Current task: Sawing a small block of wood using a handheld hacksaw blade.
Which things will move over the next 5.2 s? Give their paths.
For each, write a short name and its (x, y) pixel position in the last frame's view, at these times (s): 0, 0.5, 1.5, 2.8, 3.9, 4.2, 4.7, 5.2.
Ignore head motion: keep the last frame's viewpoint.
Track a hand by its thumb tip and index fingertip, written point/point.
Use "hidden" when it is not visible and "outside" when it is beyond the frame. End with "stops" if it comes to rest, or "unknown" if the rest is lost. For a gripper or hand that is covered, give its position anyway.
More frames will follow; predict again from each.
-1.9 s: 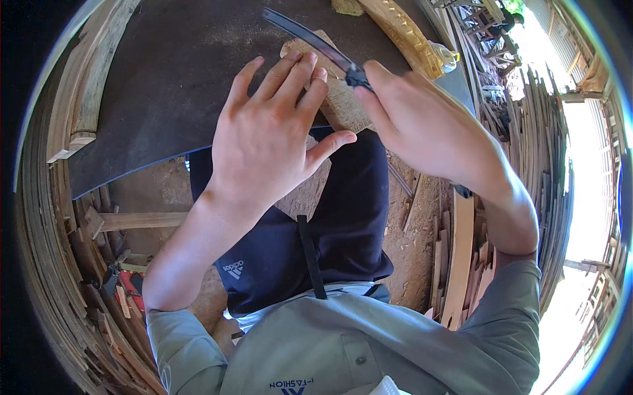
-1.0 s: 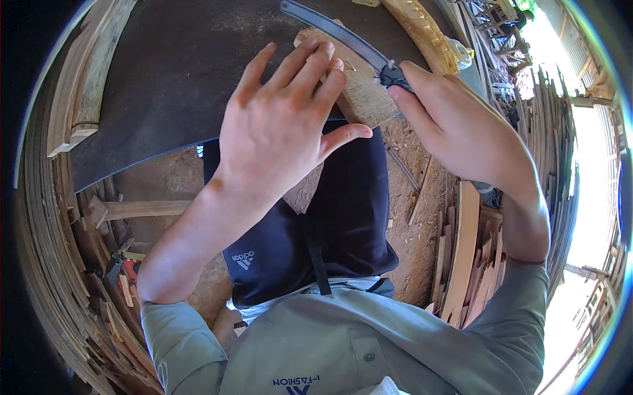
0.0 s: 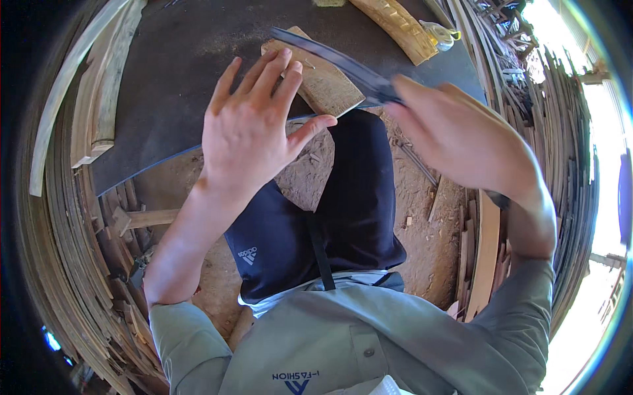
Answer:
hand saw with black handle: (372, 81) (401, 129) (347, 147) (301, 124) (294, 129) (302, 133) (321, 154) (360, 173)
small rectangular wood block: (316, 77) (298, 75) (291, 87) (286, 92) (278, 92) (280, 92) (283, 95) (284, 89)
left hand: (325, 119)/(294, 68) (315, 126)/(291, 44) (330, 12)/(306, 21) (329, 21)/(296, 29) (320, 22)/(291, 33) stops
right hand: (386, 108)/(403, 105) (407, 170)/(410, 162) (348, 179)/(357, 172) (317, 153)/(326, 144) (320, 168)/(327, 157) (322, 176)/(336, 166) (333, 184)/(340, 178) (353, 205)/(359, 197)

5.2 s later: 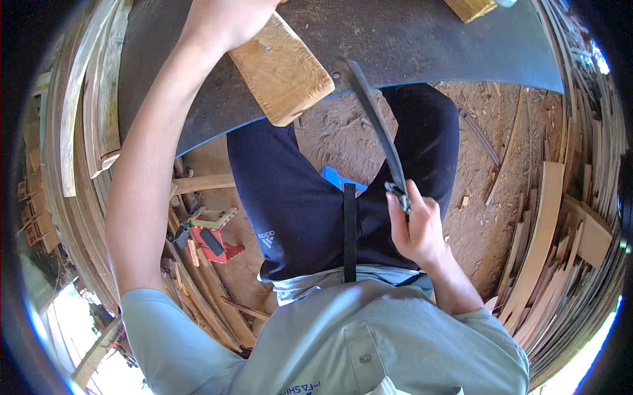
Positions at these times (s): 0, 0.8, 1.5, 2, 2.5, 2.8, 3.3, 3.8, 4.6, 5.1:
hand saw with black handle: (393, 163) (304, 117) (305, 130) (307, 127) (306, 126) (304, 128) (304, 124) (305, 134) (324, 144) (309, 132)
small rectangular wood block: (278, 65) (271, 68) (265, 72) (268, 71) (269, 73) (268, 72) (270, 72) (271, 73) (272, 75) (267, 72)
right hand: (380, 202)/(387, 193) (325, 161)/(340, 148) (326, 168)/(343, 158) (325, 166)/(343, 155) (332, 164)/(343, 153) (331, 166)/(341, 154) (329, 163)/(339, 151) (332, 169)/(343, 158) (343, 172)/(357, 163) (337, 171)/(348, 158)

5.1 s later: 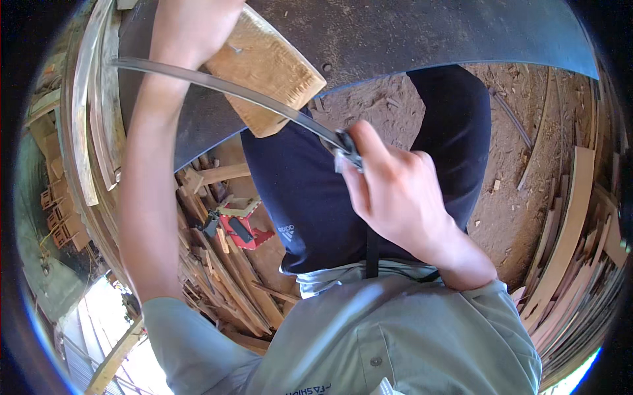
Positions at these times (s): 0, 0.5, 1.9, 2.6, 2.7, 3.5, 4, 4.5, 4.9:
hand saw with black handle: (316, 128) (345, 128) (333, 99) (333, 111) (332, 111) (326, 103) (327, 109) (336, 115) (335, 111)
small rectangular wood block: (261, 69) (268, 63) (278, 50) (270, 54) stops
right hand: (350, 169)/(361, 156) (362, 172)/(372, 160) (364, 139)/(378, 130) (357, 149)/(375, 136) (357, 148)/(374, 136) (361, 143)/(373, 132) (359, 146)/(374, 137) (364, 148)/(380, 140) (364, 147)/(379, 138)

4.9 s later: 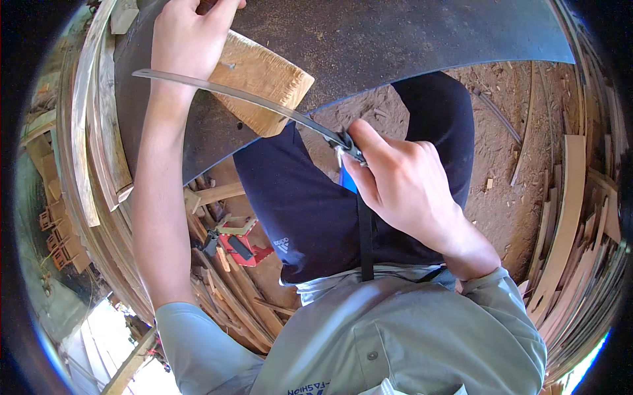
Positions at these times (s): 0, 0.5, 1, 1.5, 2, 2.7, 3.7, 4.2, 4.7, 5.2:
hand saw with black handle: (316, 127) (303, 123) (325, 136) (341, 128) (433, 143) outside (354, 90) (315, 127) (315, 126) (327, 134)
small rectangular wood block: (254, 80) (250, 81) (259, 83) (265, 74) (270, 66) (267, 51) (265, 64) (265, 76) (262, 81) (255, 81)
left hand: outside/(226, 8) outside/(221, 12) outside/(222, 11) outside/(228, 11) outside (147, 26)/(143, 34) (239, 22)/(241, 10) outside outside/(242, 7) outside/(216, 24)
right hand: (346, 158)/(359, 148) (337, 155)/(351, 146) (348, 167)/(363, 155) (358, 165)/(370, 157) (426, 182)/(431, 181) outside (378, 156)/(397, 148) (345, 158)/(364, 149) (344, 157)/(358, 150) (359, 166)/(371, 158)

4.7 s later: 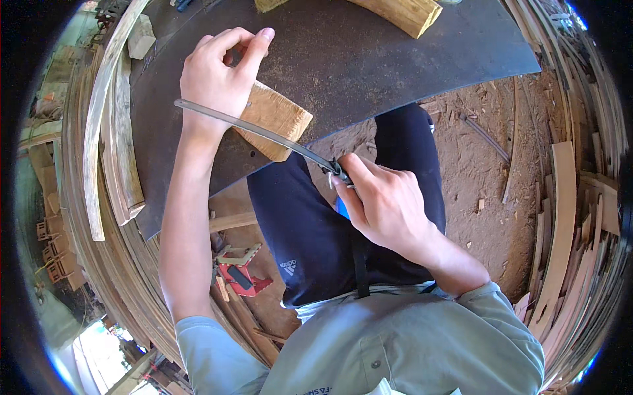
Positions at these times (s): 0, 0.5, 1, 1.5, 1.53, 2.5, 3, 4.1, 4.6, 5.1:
hand saw with black handle: (313, 156) (322, 163) (336, 174) (317, 167) (328, 169) (334, 156) (336, 155) (318, 155) (356, 166) (340, 127)
small rectangular wood block: (267, 118) (261, 117) (264, 123) (256, 122) (257, 122) (268, 105) (274, 103) (262, 113) (282, 112) (296, 96)
left hand: (271, 34)/(251, 52) (263, 37)/(230, 65) (262, 42)/(228, 68) (256, 42)/(220, 71) (258, 41)/(222, 70) (271, 27)/(238, 60) (271, 32)/(239, 62) (266, 34)/(229, 64) (275, 35)/(234, 65) (282, 33)/(261, 68)
right hand: (338, 182)/(349, 176) (351, 190)/(360, 182) (354, 196)/(369, 189) (345, 196)/(355, 186) (353, 197)/(363, 188) (358, 193)/(368, 185) (358, 194)/(371, 185) (351, 184)/(362, 178) (368, 196)/(380, 191) (355, 175)/(364, 166)

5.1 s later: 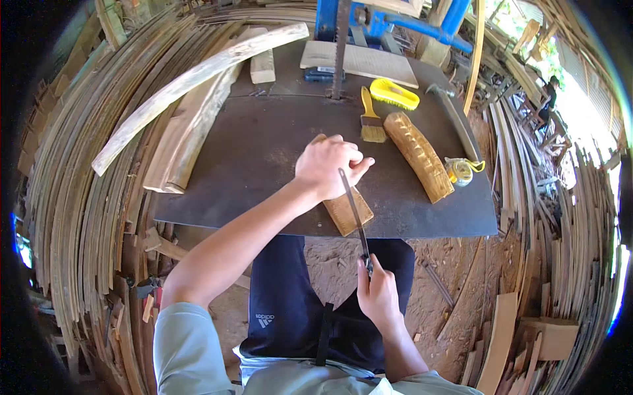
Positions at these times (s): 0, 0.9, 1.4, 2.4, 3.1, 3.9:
hand saw with black handle: (362, 237) (368, 258) (394, 274) (351, 244) (385, 223) (398, 228)
small rectangular wood block: (343, 202) (343, 201) (333, 196) (325, 197) (360, 196) (337, 190)
left hand: (369, 163)/(343, 174) (371, 158)/(342, 165) (364, 154)/(332, 160) (360, 151)/(330, 157) (373, 151)/(357, 158) (180, 322)/(174, 321)
right hand: (359, 271)/(364, 268) (364, 281)/(370, 274) (379, 297)/(385, 298) (359, 267)/(367, 271) (382, 258)/(375, 263) (378, 260)/(387, 267)

